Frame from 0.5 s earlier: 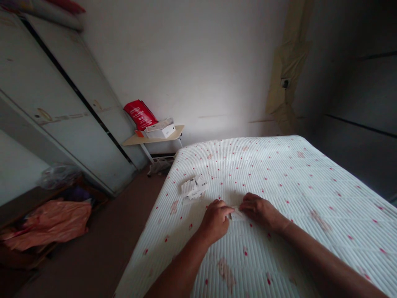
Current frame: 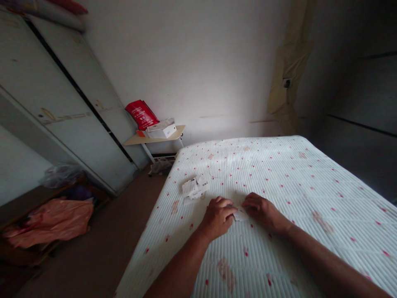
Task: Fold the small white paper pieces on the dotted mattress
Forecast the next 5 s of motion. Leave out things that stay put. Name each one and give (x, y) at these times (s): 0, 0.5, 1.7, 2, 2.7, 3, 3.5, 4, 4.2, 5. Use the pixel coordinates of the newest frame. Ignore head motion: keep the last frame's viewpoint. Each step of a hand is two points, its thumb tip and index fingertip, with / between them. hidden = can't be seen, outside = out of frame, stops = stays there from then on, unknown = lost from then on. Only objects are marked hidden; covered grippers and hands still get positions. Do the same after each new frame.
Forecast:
left hand: (231, 217)/(240, 213) (236, 220)/(240, 215) (233, 226)/(237, 224) stops
right hand: (248, 208)/(242, 211) (245, 222)/(242, 219) (244, 215)/(244, 219) (245, 211)/(243, 216) (245, 210)/(243, 216) (245, 212)/(244, 215) (254, 214)/(246, 213) (247, 214)/(243, 210) (252, 214)/(244, 210) (255, 217)/(243, 215)

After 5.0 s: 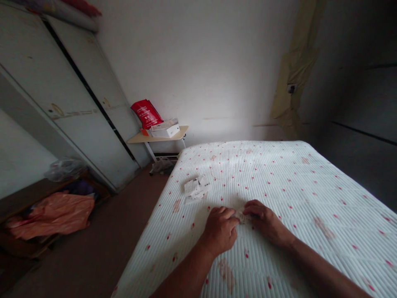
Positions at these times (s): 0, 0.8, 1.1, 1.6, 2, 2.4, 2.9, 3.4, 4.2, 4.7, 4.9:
small white paper piece: (241, 216) (241, 216) (243, 218) (234, 215) (236, 215) (240, 204) (241, 217) (240, 214) stops
left hand: (235, 228)/(240, 226) (239, 227)/(242, 220) (239, 227)/(243, 221) (232, 218)/(232, 212) (235, 216)/(235, 213) (236, 207)/(238, 210) (237, 219)/(239, 222) (235, 215)/(238, 219) (234, 211)/(235, 217) (235, 211)/(236, 214) (236, 211)/(236, 213)
right hand: (256, 220)/(245, 216) (252, 222)/(240, 218) (255, 224)/(248, 225) (247, 215)/(236, 208) (247, 213)/(245, 214) (245, 206)/(243, 208) (245, 217)/(244, 221) (247, 213)/(246, 221) (248, 212)/(245, 216) stops

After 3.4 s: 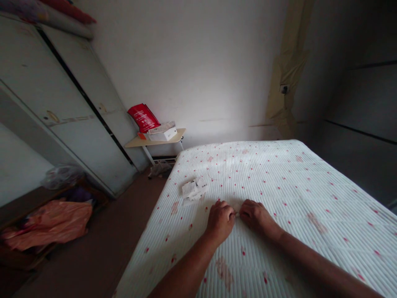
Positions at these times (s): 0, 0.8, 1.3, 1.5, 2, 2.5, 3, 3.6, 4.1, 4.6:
left hand: (232, 215)/(235, 218) (231, 211)/(232, 216) (232, 210)/(233, 213) (233, 211)/(233, 213) (230, 212)/(233, 214) (231, 214)/(232, 214) (232, 214)/(232, 214) (231, 213)/(232, 214) (231, 213)/(232, 214) (233, 210)/(232, 209)
right hand: (244, 212)/(243, 220) (245, 211)/(242, 215) (244, 210)/(243, 214) (244, 209)/(244, 214) (245, 212)/(243, 213) (244, 213)/(242, 211) stops

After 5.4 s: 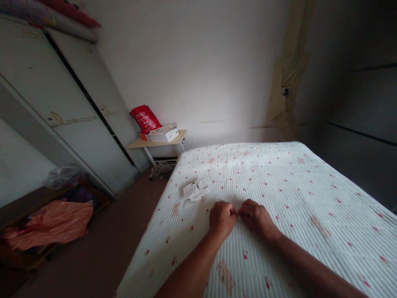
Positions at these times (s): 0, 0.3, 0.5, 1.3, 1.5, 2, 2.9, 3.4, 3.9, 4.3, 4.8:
left hand: (232, 214)/(233, 215) (231, 219)/(231, 214) (228, 217)/(230, 214) (231, 217)/(235, 217) (233, 220)/(241, 215) (233, 217)/(239, 218) (223, 212)/(230, 212) (226, 216)/(232, 214) (228, 222)/(232, 216) (224, 215)/(232, 213) (225, 213)/(233, 207)
right hand: (244, 213)/(241, 218) (242, 213)/(240, 217) (240, 213)/(241, 214) (246, 208)/(236, 209) (247, 209)/(239, 210) (252, 213)/(238, 211) (240, 215)/(234, 216) (239, 214)/(237, 217) (242, 216)/(239, 218) (240, 217)/(238, 221) (243, 207)/(237, 200)

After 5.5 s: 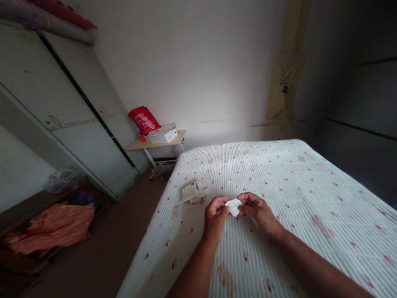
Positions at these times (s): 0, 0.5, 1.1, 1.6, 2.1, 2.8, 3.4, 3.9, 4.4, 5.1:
left hand: (230, 208)/(228, 200) (231, 208)/(230, 199) (232, 212)/(231, 200) (229, 207)/(226, 196) (232, 211)/(227, 195) (229, 212)/(224, 193) (233, 214)/(227, 193) (233, 215)/(228, 194) stops
right hand: (239, 207)/(239, 202) (239, 206)/(237, 204) (239, 202)/(239, 209) (238, 206)/(237, 208) (238, 203)/(239, 210) (241, 214)/(235, 214) (239, 210)/(238, 213) (238, 208)/(240, 211) (238, 207)/(240, 212) (237, 209)/(239, 208)

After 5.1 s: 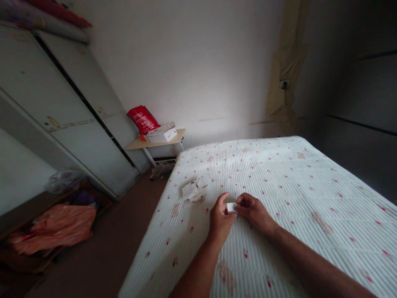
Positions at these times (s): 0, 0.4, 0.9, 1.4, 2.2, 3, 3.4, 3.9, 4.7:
left hand: (235, 214)/(229, 194) (230, 215)/(231, 199) (227, 214)/(230, 210) (227, 222)/(233, 222) (225, 223)/(232, 222) (225, 225)/(233, 222) (230, 214)/(237, 217) (229, 215)/(238, 211) (228, 215)/(241, 208)
right hand: (237, 207)/(239, 206) (240, 209)/(237, 206) (241, 209)/(237, 208) (242, 210)/(239, 213) (245, 210)/(241, 209) (246, 208)/(241, 204) (249, 211)/(242, 215) (248, 211)/(242, 216) (244, 218)/(239, 215)

